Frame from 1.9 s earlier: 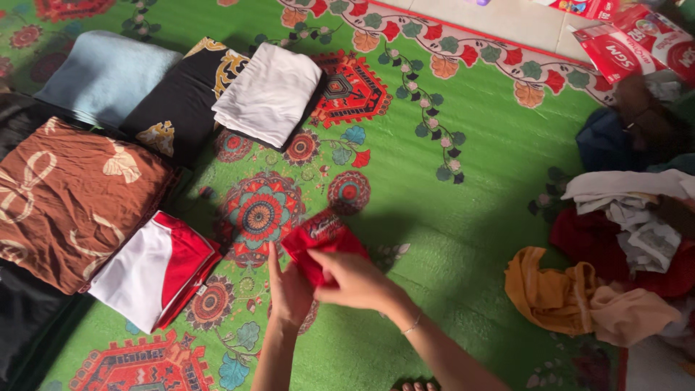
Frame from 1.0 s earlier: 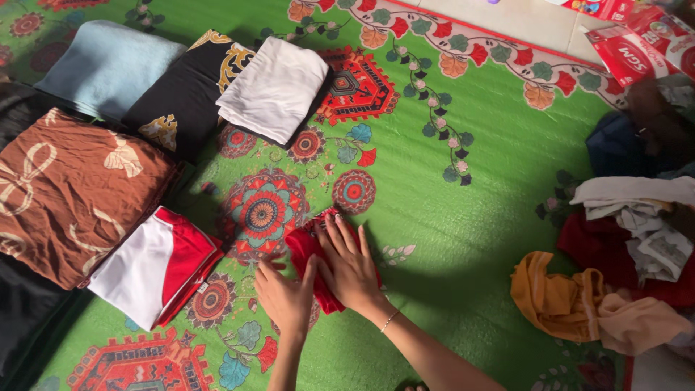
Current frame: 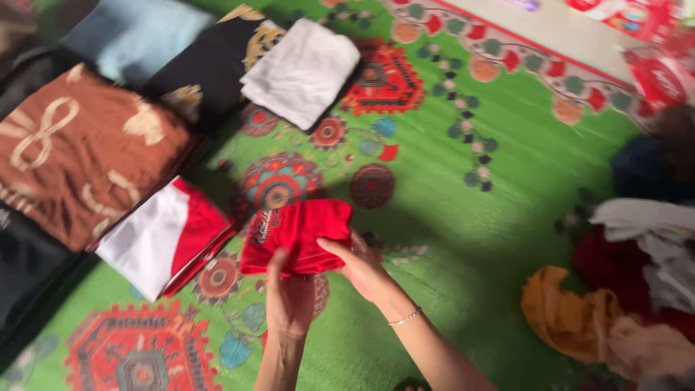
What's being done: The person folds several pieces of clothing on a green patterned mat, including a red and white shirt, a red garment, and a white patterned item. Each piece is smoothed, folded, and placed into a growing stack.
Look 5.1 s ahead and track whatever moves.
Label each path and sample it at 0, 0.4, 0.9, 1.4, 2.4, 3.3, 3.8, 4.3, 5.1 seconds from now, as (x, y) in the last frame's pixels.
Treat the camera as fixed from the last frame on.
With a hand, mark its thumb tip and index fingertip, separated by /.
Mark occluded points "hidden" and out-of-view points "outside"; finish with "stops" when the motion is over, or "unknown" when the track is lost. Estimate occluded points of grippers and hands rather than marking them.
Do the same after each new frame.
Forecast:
red garment with printed lettering: (298, 237) (156, 248) (53, 257) (186, 229) stops
white patterned small garment: (668, 266) (668, 266) (668, 266) (668, 266) (668, 266) (668, 266) (668, 266) (562, 263) outside
white garment with orange trim: (643, 217) (643, 217) (643, 217) (643, 217) (643, 217) (643, 217) (643, 217) (551, 220) (613, 283)
left hand: (277, 254)/(284, 238) (138, 283)/(139, 259) (61, 296)/(37, 310) (111, 262)/(85, 244) (171, 254)/(130, 236) (523, 245)/(533, 204) (601, 352)/(615, 319) (579, 314)/(606, 272) (654, 367)/(657, 311)
right hand: (327, 243)/(327, 221) (202, 237)/(201, 210) (106, 230)/(117, 199) (113, 248)/(95, 226) (177, 243)/(168, 215) (561, 231)/(591, 211) (676, 324)/outside (602, 299)/(619, 285) outside

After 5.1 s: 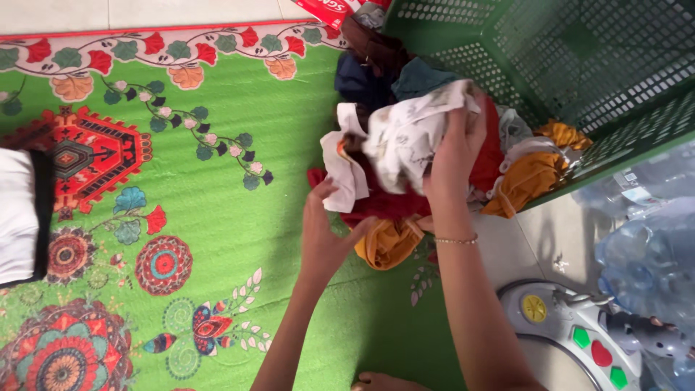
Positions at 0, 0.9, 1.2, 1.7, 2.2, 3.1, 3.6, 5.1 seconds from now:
white patterned small garment: (413, 136) outside outside (89, 379) outside (107, 368) (106, 386) outside
white garment with orange trim: (343, 168) (185, 209) stops
left hand: (368, 220)/(336, 188) outside outside outside outside outside outside outside
right hand: (458, 105)/(458, 89) (115, 282)/(102, 274) (101, 331)/(88, 313) (144, 382)/(132, 360) (111, 328)/(84, 362) (145, 318)/(97, 317) (107, 304)/(80, 322) (53, 382)/(33, 362)

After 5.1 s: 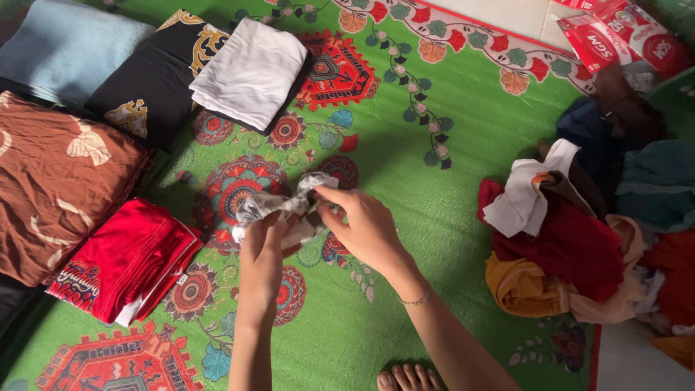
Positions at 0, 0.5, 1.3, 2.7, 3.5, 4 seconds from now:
white patterned small garment: (285, 212) (295, 206) (321, 206) (344, 234) (334, 231) (295, 225)
left hand: (275, 225)/(280, 210) (289, 226)/(274, 206) (266, 218)/(270, 194) (305, 214)/(306, 205) (295, 221)/(317, 207) (238, 209)/(244, 191)
right hand: (321, 213)/(320, 190) (323, 214)/(340, 201) (361, 181)/(367, 166) (339, 216)/(337, 195) (340, 210)/(339, 180) (353, 228)/(346, 198)

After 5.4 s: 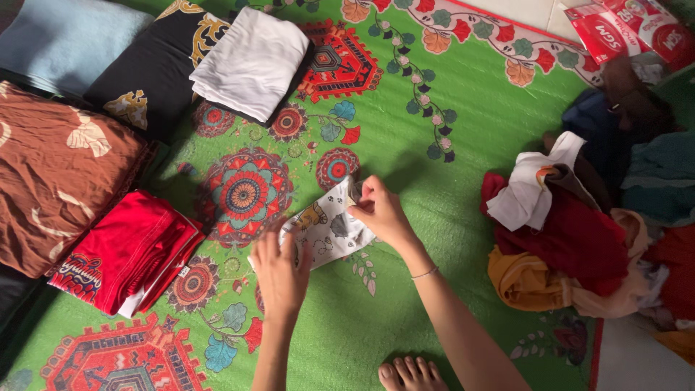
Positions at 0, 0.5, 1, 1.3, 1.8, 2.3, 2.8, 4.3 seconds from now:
white patterned small garment: (320, 228) (318, 231) (317, 232) (350, 217) (323, 220) (307, 234) (310, 227) (49, 294)
left hand: (307, 244)/(294, 226) (333, 254)/(323, 221) (344, 254)/(327, 220) (291, 222)/(309, 222) (306, 229)/(318, 237) (301, 238)/(276, 229) (325, 241)/(306, 212) (14, 329)/outside
right hand: (351, 212)/(366, 203) (365, 218)/(358, 206) (362, 217)/(381, 204) (388, 185)/(401, 178) (317, 241)/(319, 233) (317, 240)/(315, 206) (320, 239)/(314, 206) (110, 261)/(113, 232)

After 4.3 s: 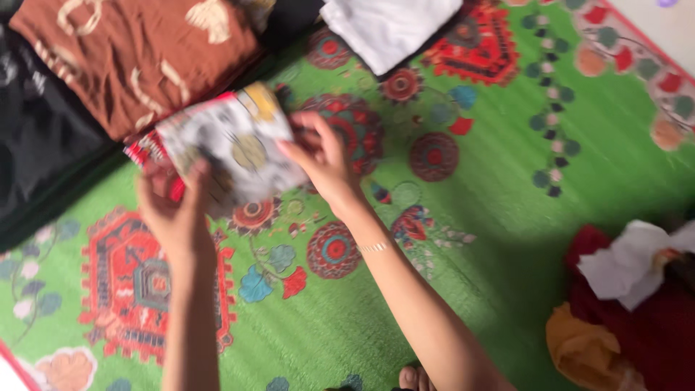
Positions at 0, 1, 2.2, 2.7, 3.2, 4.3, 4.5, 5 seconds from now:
white patterned small garment: (230, 150) outside stops
left hand: (200, 165)/(177, 165) (283, 125)/(267, 110) unknown
right hand: (284, 147)/(292, 124) (351, 144)/(358, 136) unknown

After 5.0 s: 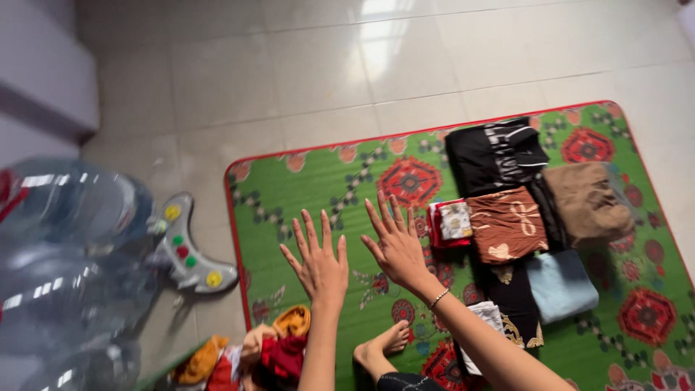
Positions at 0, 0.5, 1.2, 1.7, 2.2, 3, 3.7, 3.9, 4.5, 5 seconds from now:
dark red garment: (285, 353) (285, 353) (293, 380) outside outside outside outside outside outside outside
mustard yellow garment: (293, 320) (293, 320) (293, 320) (293, 320) (293, 320) (266, 367) (271, 366) (271, 366) (271, 366) (264, 368)
small bright red garment: hidden hidden (263, 359) (266, 372) (276, 378) outside outside outside hidden hidden
mustard yellow garment: (202, 361) (202, 361) (202, 361) (202, 361) (202, 361) (202, 361) (237, 382) (272, 384) outside outside
plain white garment: hidden (144, 389) (144, 389) (144, 389) (144, 389) (144, 389) outside outside outside outside
orange-red garment: (223, 375) (223, 375) (223, 375) (223, 375) (223, 375) (223, 375) outside outside outside outside
left hand: (341, 237)/(322, 210) (294, 325)/(274, 307) (288, 358)/(275, 353) (287, 369)/(279, 376) (293, 378)/(279, 386) outside outside outside outside outside
right hand: (363, 238)/(369, 201) (300, 320)/(296, 288) (296, 356)/(281, 342) (290, 358)/(284, 357) (297, 359)/(285, 350) (300, 384)/(288, 389) (308, 380)/(290, 382) (306, 381)/(288, 384) outside outside/(262, 381)

